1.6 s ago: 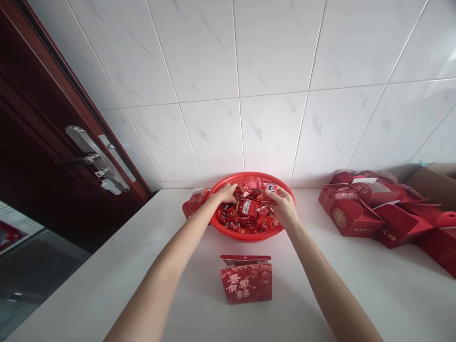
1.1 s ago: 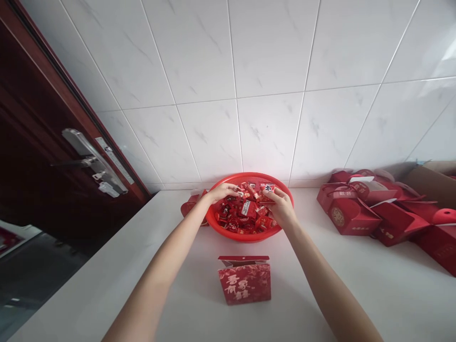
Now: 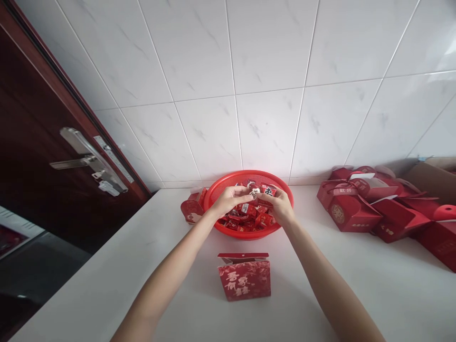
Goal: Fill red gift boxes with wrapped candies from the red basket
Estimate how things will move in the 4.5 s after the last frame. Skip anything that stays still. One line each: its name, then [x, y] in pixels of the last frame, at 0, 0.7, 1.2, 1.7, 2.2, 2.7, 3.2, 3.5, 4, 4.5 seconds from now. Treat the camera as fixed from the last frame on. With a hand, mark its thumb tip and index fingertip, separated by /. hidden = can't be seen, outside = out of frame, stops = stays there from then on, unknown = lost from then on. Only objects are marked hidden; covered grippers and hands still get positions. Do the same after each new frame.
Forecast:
left hand: [256, 198]/[256, 193] [255, 194]/[255, 190] [237, 181]/[237, 182] [245, 182]/[241, 188] [243, 199]/[245, 197] [227, 197]/[232, 197] [227, 217]/[234, 202] [227, 215]/[233, 205] [230, 203]/[235, 192] [232, 192]/[233, 184]
right hand: [256, 193]/[259, 188] [259, 190]/[260, 187] [261, 188]/[264, 188] [266, 185]/[269, 186] [267, 186]/[269, 187] [267, 187]/[268, 186] [266, 188]/[268, 188] [265, 189]/[268, 188] [264, 190]/[268, 188] [259, 192]/[262, 188]

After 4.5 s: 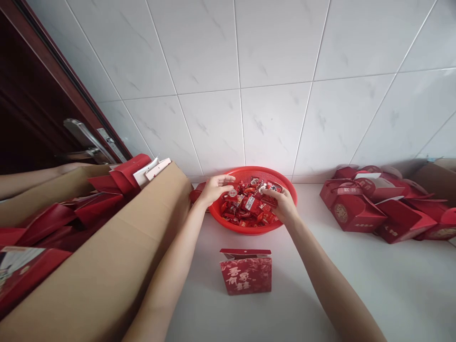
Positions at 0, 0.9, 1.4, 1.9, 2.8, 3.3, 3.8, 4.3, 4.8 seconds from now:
red plastic basket of candies: [253, 201] [270, 203] [272, 202] [289, 207] [289, 207] [289, 207] [289, 207] [289, 207] [282, 201]
small pinkish-red gift box with gold tassel: [197, 193] [197, 193] [197, 193] [210, 184] [230, 170] [270, 131] [176, 161] stops
handful of wrapped candies: [271, 189] [295, 185] [285, 192] [288, 194] [298, 199] [308, 199] [308, 200] [307, 194] [299, 191]
left hand: [234, 188]/[235, 180] [269, 186]/[268, 180] [271, 184]/[270, 181] [238, 175]/[235, 172] [246, 165]/[251, 164] [253, 103]/[254, 102] [204, 111]/[190, 108] [256, 192]/[256, 187] [249, 204]/[251, 201]
right hand: [261, 189]/[264, 185] [287, 182]/[291, 181] [277, 191]/[278, 188] [278, 191]/[281, 188] [288, 201]/[289, 196] [297, 199]/[299, 194] [297, 198]/[300, 194] [297, 192]/[299, 189] [290, 188]/[291, 187]

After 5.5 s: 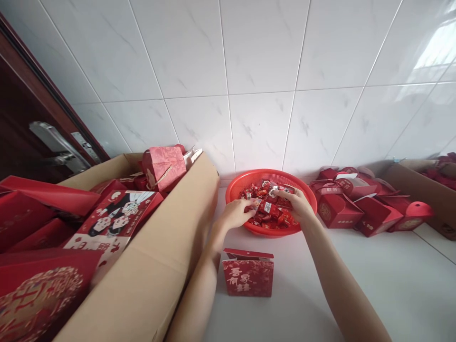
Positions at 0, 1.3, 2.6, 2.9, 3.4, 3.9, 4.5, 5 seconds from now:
left hand: [255, 209]/[259, 204] [257, 192]/[261, 192] [258, 199]/[260, 193] [257, 187]/[259, 185] [253, 186]/[258, 184] [253, 182]/[259, 182] [258, 187]/[259, 176] [257, 187]/[258, 178]

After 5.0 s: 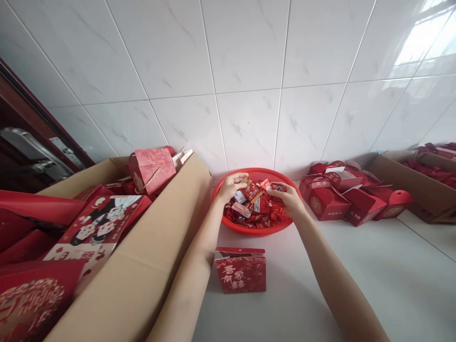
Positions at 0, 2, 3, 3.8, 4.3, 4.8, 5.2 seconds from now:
handful of wrapped candies: [273, 188] [277, 184] [276, 184] [269, 189] [257, 227] [246, 230] [243, 244]
left hand: [248, 186]/[249, 176] [247, 199]/[243, 198] [255, 211]/[255, 209] [236, 200]/[236, 194] [226, 282]/[233, 284] [225, 261]/[230, 270] [218, 260]/[223, 272]
right hand: [265, 191]/[269, 186] [270, 187]/[273, 184] [271, 187]/[274, 185] [266, 188]/[267, 185] [259, 237]/[255, 223] [243, 238]/[240, 228] [240, 245]/[230, 249]

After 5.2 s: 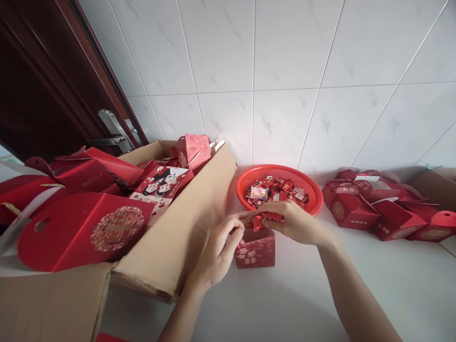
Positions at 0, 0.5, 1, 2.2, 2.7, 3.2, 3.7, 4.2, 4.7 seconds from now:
handful of wrapped candies: [264, 220] [259, 221] [262, 223] [259, 210] [256, 210] [258, 213] [251, 251] [251, 247] hidden
left hand: [242, 228]/[244, 239] [241, 231]/[244, 242] [246, 228]/[250, 231] [246, 231]/[253, 219] [244, 230]/[254, 220] [241, 236]/[248, 228] [244, 263]/[237, 226] [244, 248]/[236, 220] [240, 238]/[228, 217]
right hand: [261, 221]/[252, 222] [263, 219]/[255, 222] [263, 227]/[259, 226] [259, 210]/[255, 202] [256, 213]/[250, 205] [256, 216]/[252, 206] [253, 243]/[246, 244] [258, 237]/[254, 235] [271, 232]/[267, 238]

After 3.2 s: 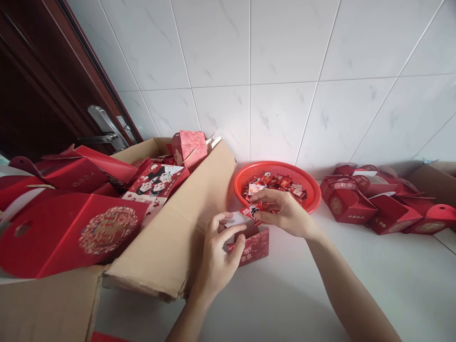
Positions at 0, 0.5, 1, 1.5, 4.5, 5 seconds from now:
red gift box with white characters and floral print: [252, 243] [249, 254] [253, 249] [252, 247] hidden hidden
handful of wrapped candies: [256, 211] [249, 249] [249, 245] hidden hidden hidden
left hand: [239, 234]/[246, 225] [242, 261]/[234, 224] [242, 246]/[233, 218] [238, 236]/[225, 215] unknown
right hand: [254, 214]/[249, 204] [251, 241]/[243, 242] [256, 235]/[252, 233] [269, 229]/[265, 235] unknown

